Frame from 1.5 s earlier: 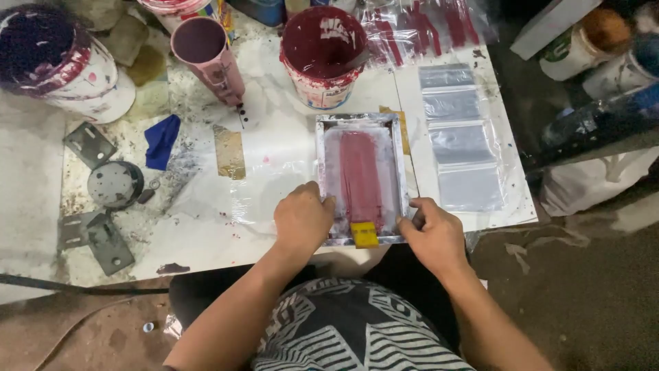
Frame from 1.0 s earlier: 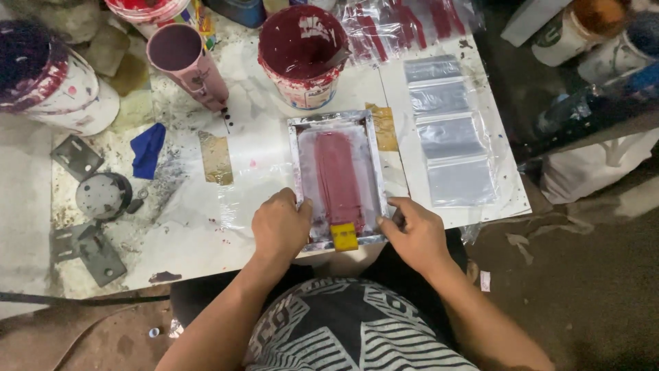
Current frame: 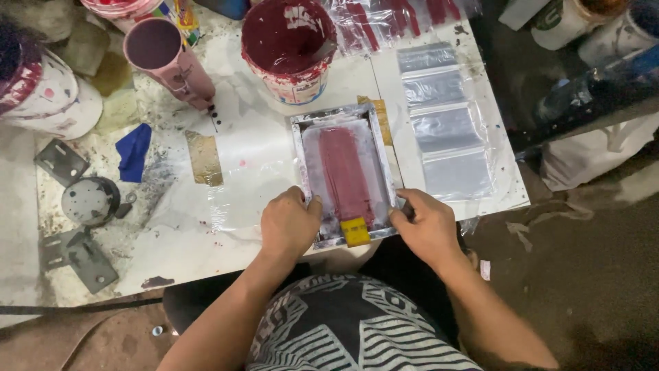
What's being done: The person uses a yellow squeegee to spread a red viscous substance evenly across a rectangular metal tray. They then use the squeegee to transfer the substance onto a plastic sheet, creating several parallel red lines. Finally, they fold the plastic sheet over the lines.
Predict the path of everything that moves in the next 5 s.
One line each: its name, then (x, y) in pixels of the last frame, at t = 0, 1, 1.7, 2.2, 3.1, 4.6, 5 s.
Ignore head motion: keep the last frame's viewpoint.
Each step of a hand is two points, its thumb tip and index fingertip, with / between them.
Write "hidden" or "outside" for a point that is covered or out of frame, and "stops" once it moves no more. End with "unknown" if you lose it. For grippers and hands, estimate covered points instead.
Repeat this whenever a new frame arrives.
left hand: (315, 202)/(303, 210) (315, 205)/(305, 211) (314, 206)/(306, 211) (316, 205)/(306, 211) (316, 206)/(306, 210) (303, 199)/(304, 205) (279, 187)/(280, 184)

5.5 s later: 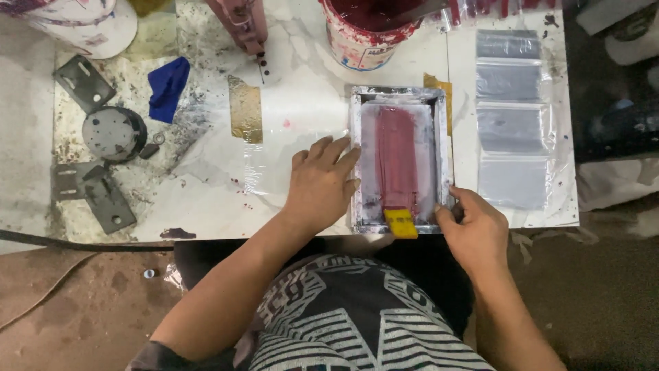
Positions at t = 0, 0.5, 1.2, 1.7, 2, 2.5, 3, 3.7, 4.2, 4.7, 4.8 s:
ink-stained metal spatula: (409, 16) (409, 16) (409, 16) (409, 16) (409, 16) outside (415, 6) (442, 21) (444, 25) (449, 16) (450, 14)
left hand: (354, 182)/(358, 154) (356, 189)/(355, 159) (353, 187)/(355, 164) (356, 179)/(357, 161) (359, 160)/(355, 136) (358, 187)/(355, 155) (361, 194)/(352, 158) stops
right hand: (441, 208)/(452, 192) (439, 207)/(450, 190) (437, 208)/(449, 192) (449, 194)/(463, 182) (432, 102)/(469, 49) outside outside (500, 32)/(501, 31) (502, 50)/(508, 52) (498, 54)/(500, 60) (497, 53)/(500, 58)

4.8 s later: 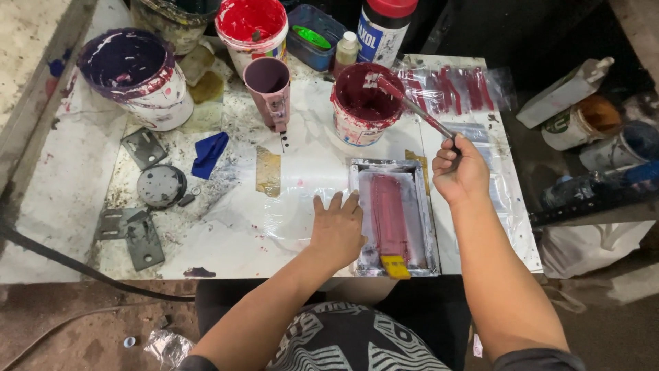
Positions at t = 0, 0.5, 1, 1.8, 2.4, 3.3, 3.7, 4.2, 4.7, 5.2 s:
ink-stained metal spatula: (420, 112) (414, 120) (416, 117) (437, 197) (428, 208) (434, 206) (455, 186) (408, 101) (394, 111) (394, 111)
right hand: (454, 137)/(456, 140) (453, 138)/(456, 139) (454, 139)/(458, 141) (477, 214)/(478, 214) (467, 220)/(465, 216) (476, 221)/(474, 218) (492, 211)/(493, 214) (436, 101)/(434, 95) (422, 123)/(438, 98) (397, 268)/(401, 262)

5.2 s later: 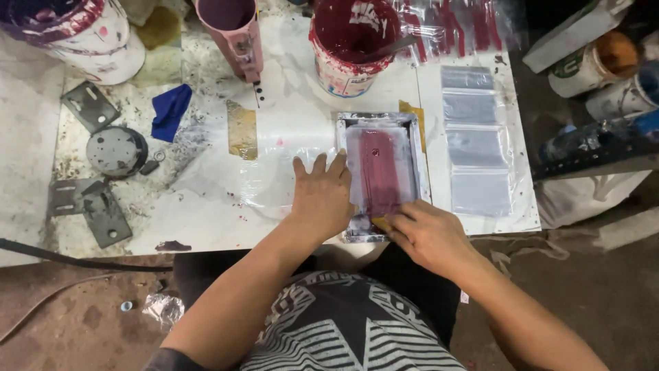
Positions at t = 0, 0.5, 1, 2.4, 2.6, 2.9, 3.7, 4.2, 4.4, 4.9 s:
yellow squeegee: (383, 223) (382, 140) (376, 141) (376, 159) (379, 186) (385, 219) (375, 142) (380, 219) (389, 210) (376, 141)
right hand: (388, 234)/(392, 227) (389, 144)/(389, 137) (384, 138)/(387, 143) (380, 158)/(387, 164) (385, 186)/(392, 193) (391, 222)/(394, 227) (381, 143)/(384, 143) (392, 226)/(389, 228) (399, 212)/(397, 210) (384, 140)/(386, 139)

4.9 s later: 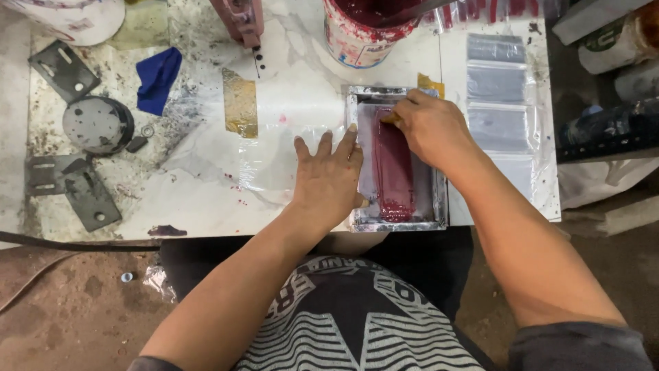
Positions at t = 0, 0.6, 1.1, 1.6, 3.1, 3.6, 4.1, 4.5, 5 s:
yellow squeegee: (390, 118) (394, 198) (404, 159) (387, 116) (391, 150) (395, 207) (401, 204) (400, 215) (405, 195)
right hand: (400, 118)/(402, 117) (410, 204)/(409, 208) (414, 161)/(414, 155) (395, 117)/(397, 119) (401, 151)/(404, 156) (404, 215)/(402, 216) (411, 215)/(401, 202) (414, 217)/(410, 215) (414, 202)/(414, 196)

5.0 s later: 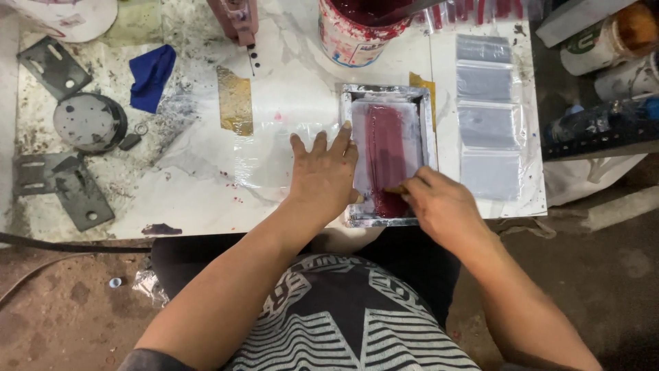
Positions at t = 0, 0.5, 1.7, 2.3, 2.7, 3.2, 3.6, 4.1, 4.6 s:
rectangular metal screen-printing frame: (389, 155) (389, 155) (389, 155) (389, 155) (389, 155) (386, 156) (388, 157) (389, 152) (415, 140)
yellow squeegee: (396, 190) (390, 207) (405, 212) stops
left hand: (354, 196)/(352, 148) (354, 197)/(352, 148) (355, 165)/(349, 148) (362, 153)/(338, 142) (340, 137)/(329, 134) (280, 161)/(279, 142) (276, 167)/(268, 151) stops
right hand: (405, 196)/(405, 190) (397, 217)/(396, 207) (454, 176)/(448, 163) (459, 183)/(441, 175) (455, 183)/(451, 174) (423, 198)/(439, 197) (421, 198)/(437, 196) (431, 193)/(440, 195) (452, 190)/(464, 192)

